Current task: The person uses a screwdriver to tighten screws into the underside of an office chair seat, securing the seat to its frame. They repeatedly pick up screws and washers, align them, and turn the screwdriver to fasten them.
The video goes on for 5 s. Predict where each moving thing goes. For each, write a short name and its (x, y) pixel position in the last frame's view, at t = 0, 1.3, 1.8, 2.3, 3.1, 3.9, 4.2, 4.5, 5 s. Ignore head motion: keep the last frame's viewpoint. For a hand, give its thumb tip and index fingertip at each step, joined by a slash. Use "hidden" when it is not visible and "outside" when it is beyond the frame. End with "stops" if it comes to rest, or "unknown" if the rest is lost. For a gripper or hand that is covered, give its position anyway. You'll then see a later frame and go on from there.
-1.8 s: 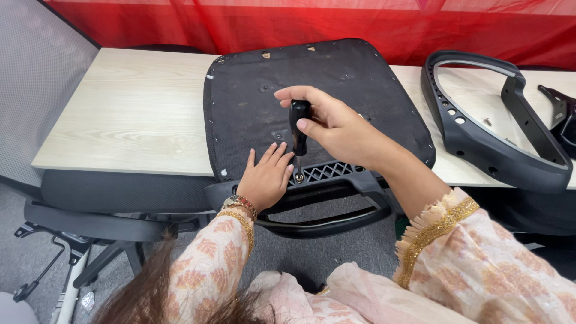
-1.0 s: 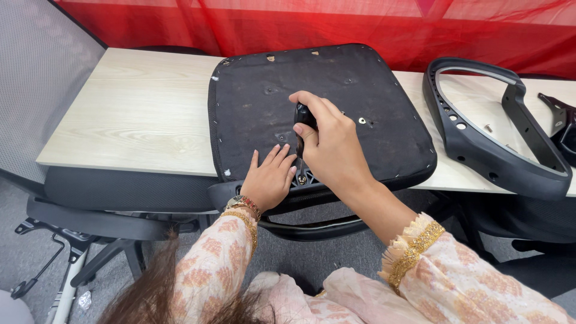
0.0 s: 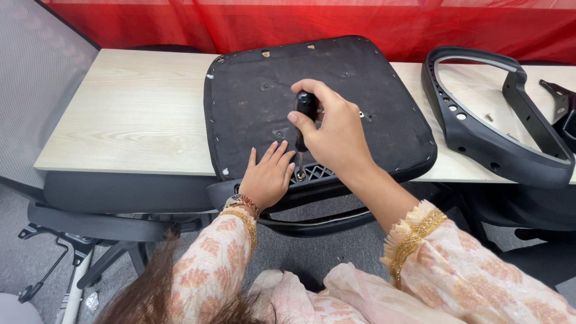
black-handled screwdriver: (304, 121) (301, 122) (292, 128) (303, 121) (310, 116) (304, 120) (310, 123) (308, 118) (301, 128)
silver screw with washer: (301, 176) (301, 175) (299, 176) (299, 177) (311, 174) (308, 175) (311, 174) (313, 171) (315, 171)
right hand: (292, 115)/(295, 89) (286, 116)/(286, 96) (287, 123)/(272, 98) (296, 114)/(296, 93) (296, 115)/(299, 92) (291, 115)/(294, 95) (296, 120)/(296, 101) (294, 120)/(298, 99) (295, 132)/(287, 107)

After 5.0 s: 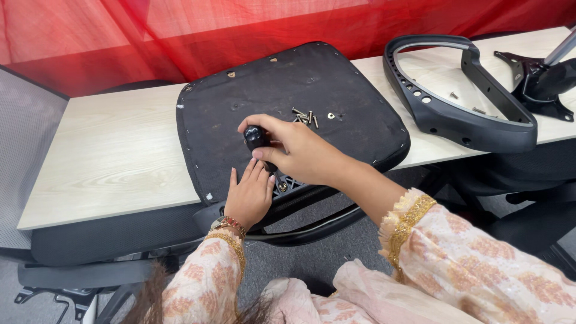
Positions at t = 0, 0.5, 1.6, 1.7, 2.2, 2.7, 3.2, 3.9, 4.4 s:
black-handled screwdriver: (261, 148) (271, 141) (265, 141) (264, 142) (263, 137) (266, 138) (271, 138) (263, 148) (264, 141)
right hand: (255, 152)/(244, 130) (262, 142)/(257, 121) (252, 142)/(247, 111) (254, 143)/(240, 114) (252, 138)/(248, 116) (256, 141)/(249, 117) (262, 137)/(254, 113) (256, 145)/(243, 125) (255, 141)/(247, 122)

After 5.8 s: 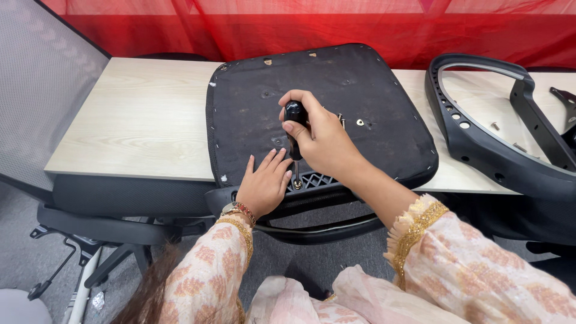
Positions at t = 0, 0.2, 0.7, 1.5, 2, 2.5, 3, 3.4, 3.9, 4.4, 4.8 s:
black-handled screwdriver: (295, 130) (300, 125) (309, 135) (453, 222) (455, 219) hidden hidden hidden (398, 136) stops
long silver screw: hidden hidden hidden (352, 125) (352, 125) (352, 125) (352, 125) (351, 111) (364, 112) (369, 150) (378, 160)
black plastic loop armrest: (301, 200) (300, 200) (302, 200) (301, 207) (316, 210) (325, 207) (318, 213) (312, 214) (311, 215) (309, 207) (315, 203)
left hand: (288, 174)/(289, 160) (288, 174)/(290, 160) (289, 173)/(290, 159) (285, 181)/(285, 167) (337, 203)/(320, 163) (348, 186)/(333, 160) (351, 198)/(348, 164) (352, 197)/(348, 164) (354, 198)/(349, 166) (346, 186)/(341, 156) (350, 184)/(343, 153)
right hand: (285, 126)/(283, 108) (289, 120)/(292, 102) (301, 129)/(301, 106) (351, 202)/(357, 165) (354, 198)/(362, 164) (353, 171)/(362, 153) (373, 143)/(366, 132) (346, 124)/(353, 120) (358, 120)/(362, 116) (370, 147)/(367, 142) (378, 157)/(377, 152)

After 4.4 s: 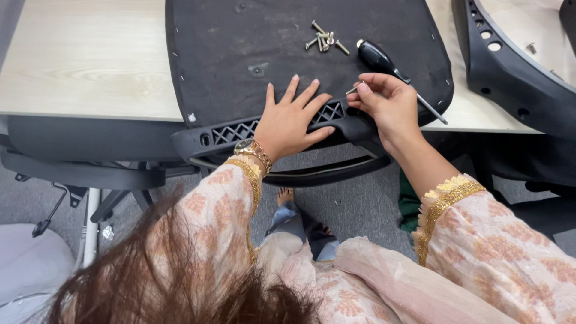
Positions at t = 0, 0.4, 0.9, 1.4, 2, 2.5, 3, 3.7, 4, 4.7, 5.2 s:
long silver screw: (353, 89) (363, 102) (356, 109) (353, 110) hidden hidden hidden (361, 101) (354, 107) (353, 110) (361, 99)
black plastic loop armrest: (288, 157) (294, 153) (296, 152) (292, 153) (286, 154) (294, 156) (280, 141) (281, 140) (275, 140) (270, 138) (271, 135)
left hand: (331, 133)/(327, 96) (335, 130)/(329, 92) (335, 132)/(329, 93) (334, 132)/(328, 92) (332, 135)/(327, 97) (335, 134)/(327, 100) (351, 119)/(353, 93) (352, 121)/(351, 108) (355, 122)/(352, 108) (352, 119)/(348, 105) (348, 125)/(346, 89)
right hand: (361, 84)/(359, 78) (370, 97)/(370, 90) (358, 112)/(357, 100) (356, 112)/(360, 101) (344, 119)/(355, 103) (347, 115)/(358, 111) (354, 114)/(357, 102) (353, 114)/(355, 106) (353, 112)/(356, 108) (352, 111)/(355, 107) (373, 90)/(369, 94)

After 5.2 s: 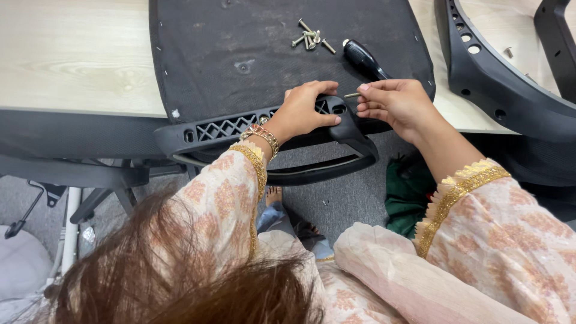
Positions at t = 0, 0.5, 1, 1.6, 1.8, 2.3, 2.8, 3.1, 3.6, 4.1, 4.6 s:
long silver screw: (352, 95) (340, 110) (339, 106) (339, 108) (340, 108) (343, 106) (342, 108) (341, 108) (336, 103) (331, 99) (341, 104)
left hand: (338, 122)/(337, 86) (340, 120)/(338, 84) (339, 119)/(337, 82) (340, 119)/(338, 83) (339, 119)/(337, 84) (339, 119)/(338, 84) (341, 119)/(339, 84) (340, 120)/(339, 84) (340, 120)/(338, 85) (339, 115)/(339, 98) (345, 109)/(342, 104)
right hand: (364, 88)/(360, 92) (344, 103)/(346, 100) (340, 100)/(342, 98) (341, 104)/(346, 103) (343, 101)/(344, 98) (346, 100)/(344, 98) (347, 104)/(347, 98) (346, 104)/(345, 99) (339, 106)/(345, 100) (331, 99)/(350, 109) (348, 100)/(343, 97)

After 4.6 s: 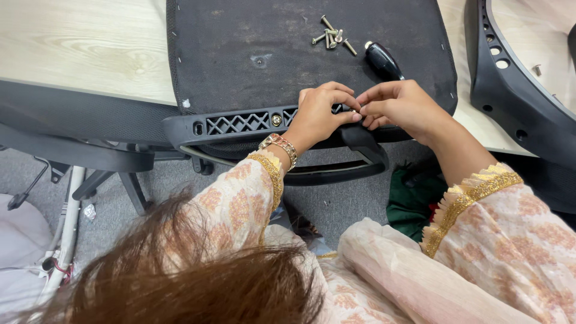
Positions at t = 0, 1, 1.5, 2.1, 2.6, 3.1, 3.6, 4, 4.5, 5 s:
black-handled screwdriver: (388, 66) (388, 66) (388, 66) (388, 66) (388, 66) (388, 66) (391, 69) (472, 42) (481, 52) (505, 18)
long silver screw: (356, 112) (359, 111) (354, 112) (352, 115) (343, 108) (356, 114) (358, 111) (354, 110) stops
left hand: (360, 118)/(357, 111) (332, 103)/(351, 77) (328, 102)/(352, 76) (328, 103)/(353, 79) (330, 103)/(353, 80) (354, 123)/(352, 114) (363, 119)/(360, 113) (354, 125)/(353, 118) (348, 113)/(356, 111) (350, 117)/(352, 110)
right hand: (364, 109)/(358, 104) (367, 103)/(366, 104) (354, 112)/(357, 104) (353, 111)/(364, 112) (346, 110)/(366, 124) (381, 84)/(406, 57) (388, 88)/(397, 71) (440, 53)/(461, 41) (444, 61)/(468, 50) (451, 26)/(482, 9)

